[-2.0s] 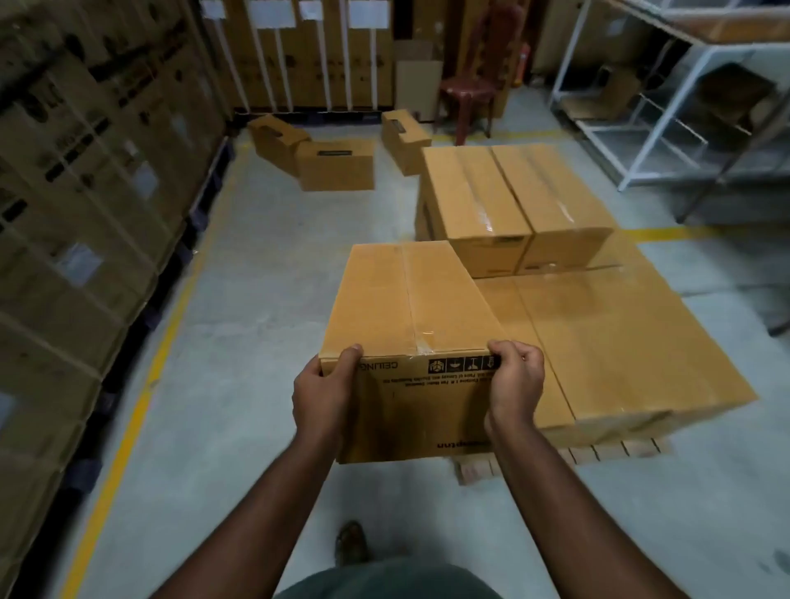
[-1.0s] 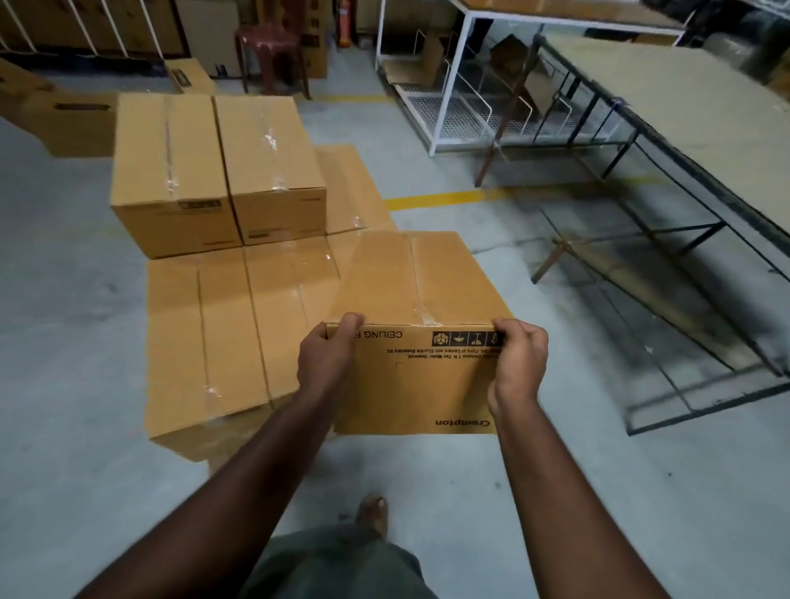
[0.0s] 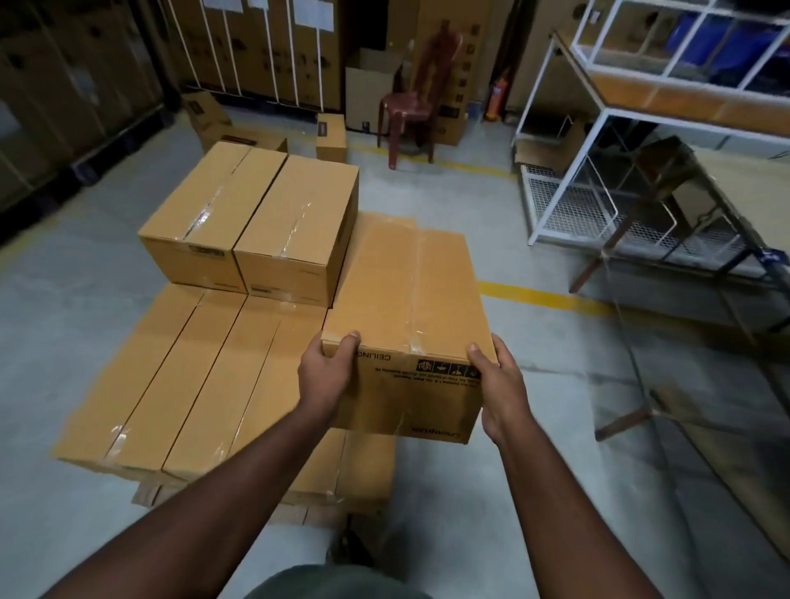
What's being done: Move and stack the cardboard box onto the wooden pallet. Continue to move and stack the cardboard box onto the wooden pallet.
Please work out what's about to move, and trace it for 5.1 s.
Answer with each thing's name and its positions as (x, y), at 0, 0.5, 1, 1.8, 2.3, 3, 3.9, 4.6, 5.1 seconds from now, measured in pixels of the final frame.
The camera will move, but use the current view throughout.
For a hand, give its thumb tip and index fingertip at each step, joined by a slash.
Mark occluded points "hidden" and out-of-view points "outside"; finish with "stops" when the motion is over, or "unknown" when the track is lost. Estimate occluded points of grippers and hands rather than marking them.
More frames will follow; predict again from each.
brown Crompton cardboard box: (405, 327) (402, 249) (387, 230) (384, 233) (381, 238) (381, 238) hidden hidden hidden
left hand: (354, 331)/(348, 339) (361, 265)/(356, 261) (357, 252)/(347, 257) (350, 270)/(332, 246) (347, 292)/(333, 280) outside outside outside outside
right hand: (471, 343)/(490, 332) (442, 279)/(459, 268) (420, 259)/(431, 251) (403, 272)/(422, 259) (423, 285)/(426, 281) (222, 485)/(207, 486) outside outside outside

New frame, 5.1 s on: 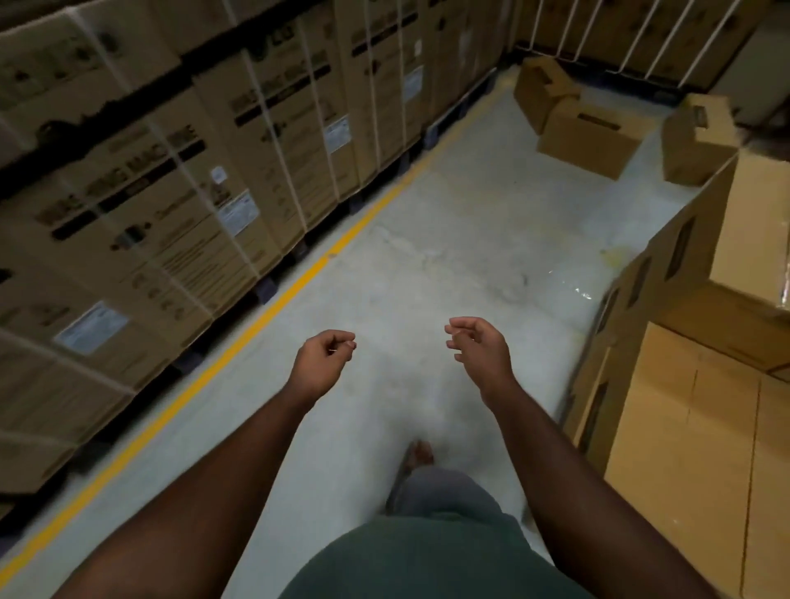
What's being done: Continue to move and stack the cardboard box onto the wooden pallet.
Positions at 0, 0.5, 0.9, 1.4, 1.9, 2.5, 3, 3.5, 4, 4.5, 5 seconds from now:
brown Crompton cardboard box: (590, 138) (590, 138) (590, 138) (590, 138) (590, 138) (590, 138) (586, 137) (569, 158) (560, 152) (604, 85) (586, 89)
left hand: (349, 347)/(354, 344) (447, 179)/(452, 180) (491, 98)/(494, 101) (576, 46)/(578, 49) (611, 26)/(612, 27) (629, 47)/(630, 48) (626, 106)/(617, 114) (609, 130)/(599, 140) (592, 133)/(584, 144) (618, 45)/(615, 56) (625, 42)/(615, 57)
right hand: (458, 341)/(450, 327) (512, 171)/(509, 161) (557, 89)/(555, 81) (631, 51)/(629, 43) (640, 14)/(639, 13) (653, 42)/(650, 39) (624, 115)/(624, 115) (616, 138)/(615, 141) (607, 124)/(600, 124) (627, 12)/(621, 30) outside/(590, 23)

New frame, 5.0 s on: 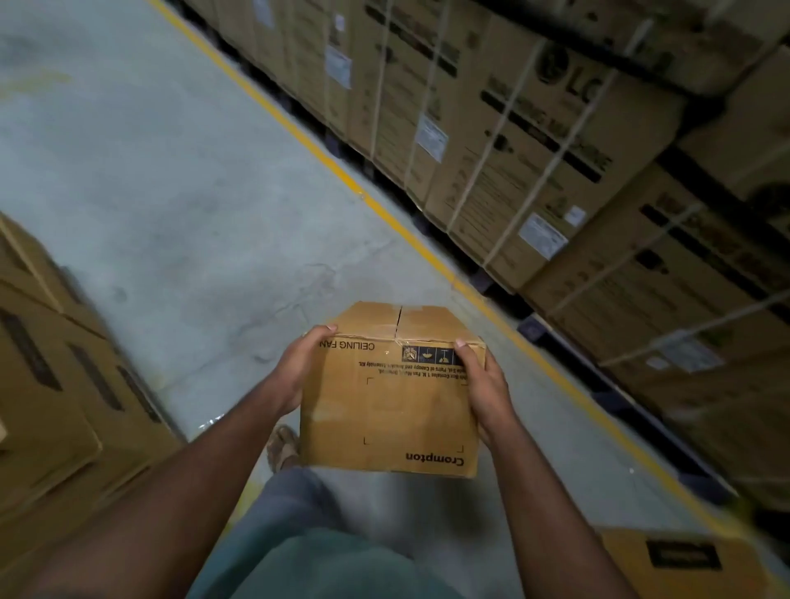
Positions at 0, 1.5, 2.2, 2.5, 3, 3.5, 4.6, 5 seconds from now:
brown Crompton cardboard box: (393, 383) (37, 13) outside outside outside outside outside outside
left hand: (335, 327)/(347, 344) outside outside outside outside outside outside outside
right hand: (456, 339)/(464, 339) outside outside outside outside outside outside outside

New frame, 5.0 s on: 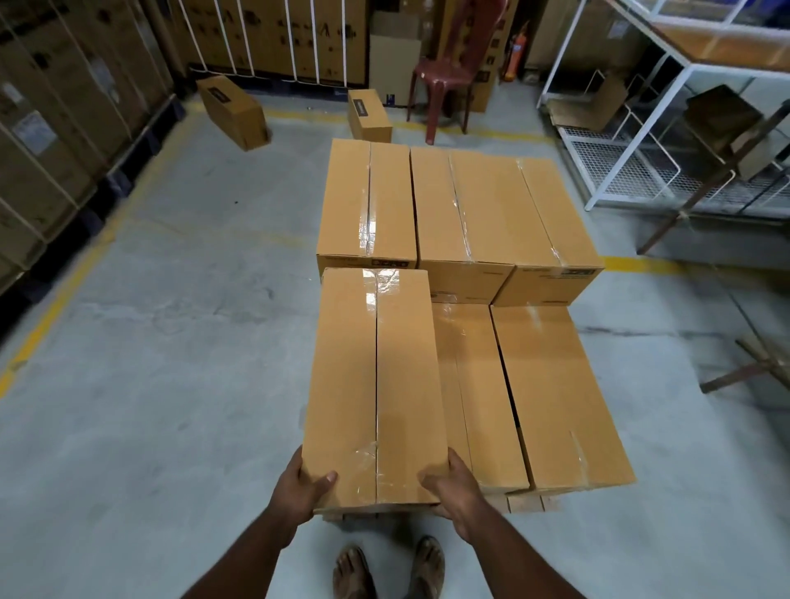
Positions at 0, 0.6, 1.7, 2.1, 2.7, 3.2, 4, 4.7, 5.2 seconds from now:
brown Crompton cardboard box: (375, 385) (371, 380) (363, 375) (292, 273) stops
left hand: (336, 470)/(317, 447) (324, 472)/(311, 449) (310, 468)/(300, 455) (237, 465)/(235, 456) outside/(4, 378) (55, 211)/(61, 211) (107, 59)/(112, 62) (174, 20)/(178, 24) (225, 81)/(222, 89)
right hand: (419, 481)/(435, 450) (420, 489)/(441, 446) (409, 472)/(436, 437) (341, 433)/(336, 410) (110, 351)/(100, 339) (134, 207)/(132, 204) (158, 52)/(159, 55) (208, 34)/(210, 39) (242, 82)/(249, 89)

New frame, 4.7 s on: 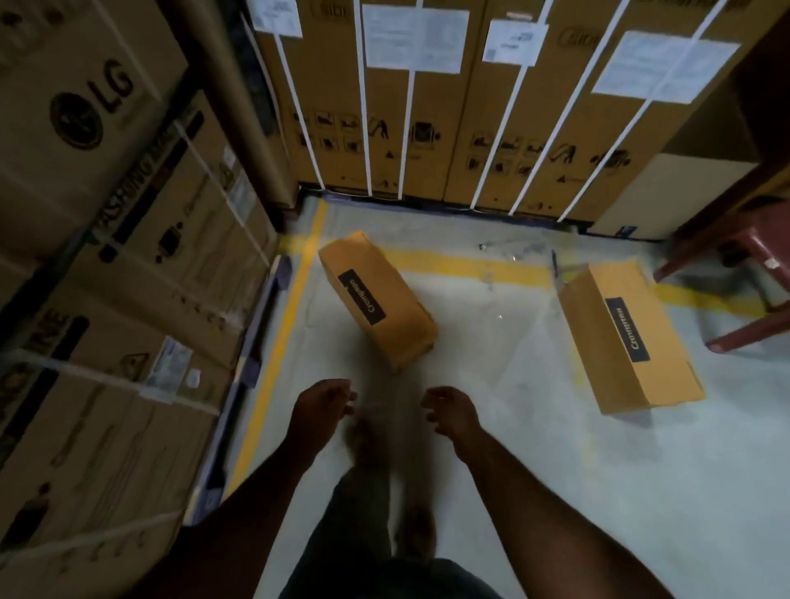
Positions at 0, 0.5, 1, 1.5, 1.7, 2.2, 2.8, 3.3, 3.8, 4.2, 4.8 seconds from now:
brown Crompton cardboard box: (378, 300) (376, 300) (348, 314) (336, 331) (360, 330) (457, 364) outside outside hidden hidden hidden
left hand: (346, 392)/(351, 387) (390, 320)/(379, 323) (362, 319)/(353, 343) (340, 343)/(337, 348) (330, 331)/(339, 335) (426, 305)/(433, 300) outside unknown
right hand: (427, 404)/(425, 399) (420, 312)/(427, 315) (404, 317)/(404, 330) (390, 324)/(397, 322) (403, 307)/(407, 307) (511, 374)/(509, 380) outside unknown

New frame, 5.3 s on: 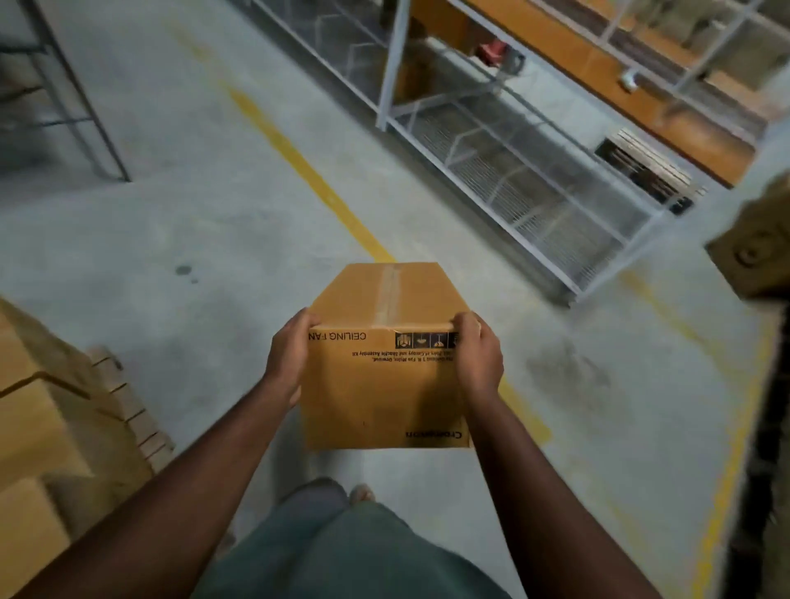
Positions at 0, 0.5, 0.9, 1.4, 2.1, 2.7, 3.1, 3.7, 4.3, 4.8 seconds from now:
brown Crompton cardboard box: (385, 352) (284, 203) (170, 157) outside outside outside outside outside outside hidden
left hand: (319, 319)/(329, 326) (217, 187)/(236, 193) (97, 156)/(104, 150) (63, 207)/outside (2, 392)/outside (53, 440)/outside (34, 458)/outside outside outside outside
right hand: (462, 320)/(450, 329) (328, 154)/(324, 169) (188, 76)/(183, 89) (35, 106)/outside outside outside outside outside outside unknown

